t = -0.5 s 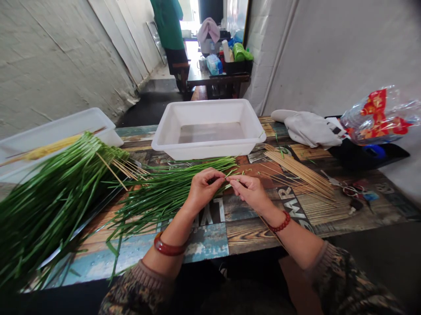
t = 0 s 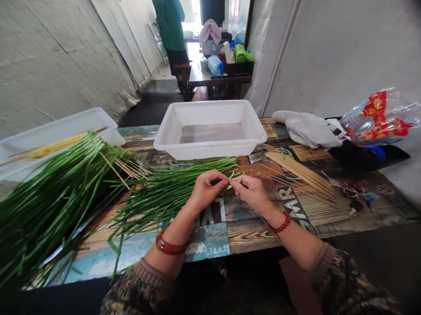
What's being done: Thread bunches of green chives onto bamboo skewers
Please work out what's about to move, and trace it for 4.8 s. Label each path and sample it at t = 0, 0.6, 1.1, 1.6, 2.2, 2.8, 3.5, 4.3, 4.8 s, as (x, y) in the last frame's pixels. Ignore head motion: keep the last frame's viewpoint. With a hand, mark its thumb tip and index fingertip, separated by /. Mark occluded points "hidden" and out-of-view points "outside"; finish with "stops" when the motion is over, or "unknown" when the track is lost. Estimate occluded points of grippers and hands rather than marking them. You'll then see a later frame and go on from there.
bamboo skewer: (259, 215) (260, 220) (264, 222) (266, 229) (259, 218) stops
left hand: (227, 180)/(228, 184) (227, 180)/(229, 183) (223, 178)/(226, 178) (221, 181)/(223, 182) (222, 176)/(227, 174) (223, 179)/(229, 176) (223, 180)/(229, 177) (223, 179)/(229, 178) (228, 182)/(232, 182)
right hand: (231, 182)/(230, 185) (231, 182)/(233, 178) (233, 179)/(234, 181) (229, 184)/(232, 184) (233, 180)/(230, 179) (233, 181)/(230, 179) (233, 181)/(230, 180) (233, 180)/(232, 172) (233, 178)/(236, 178)

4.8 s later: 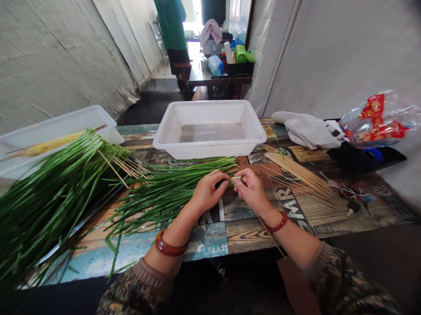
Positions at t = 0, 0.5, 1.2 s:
right hand: (233, 178)/(236, 178) (242, 172)/(232, 176) (231, 180)/(232, 182)

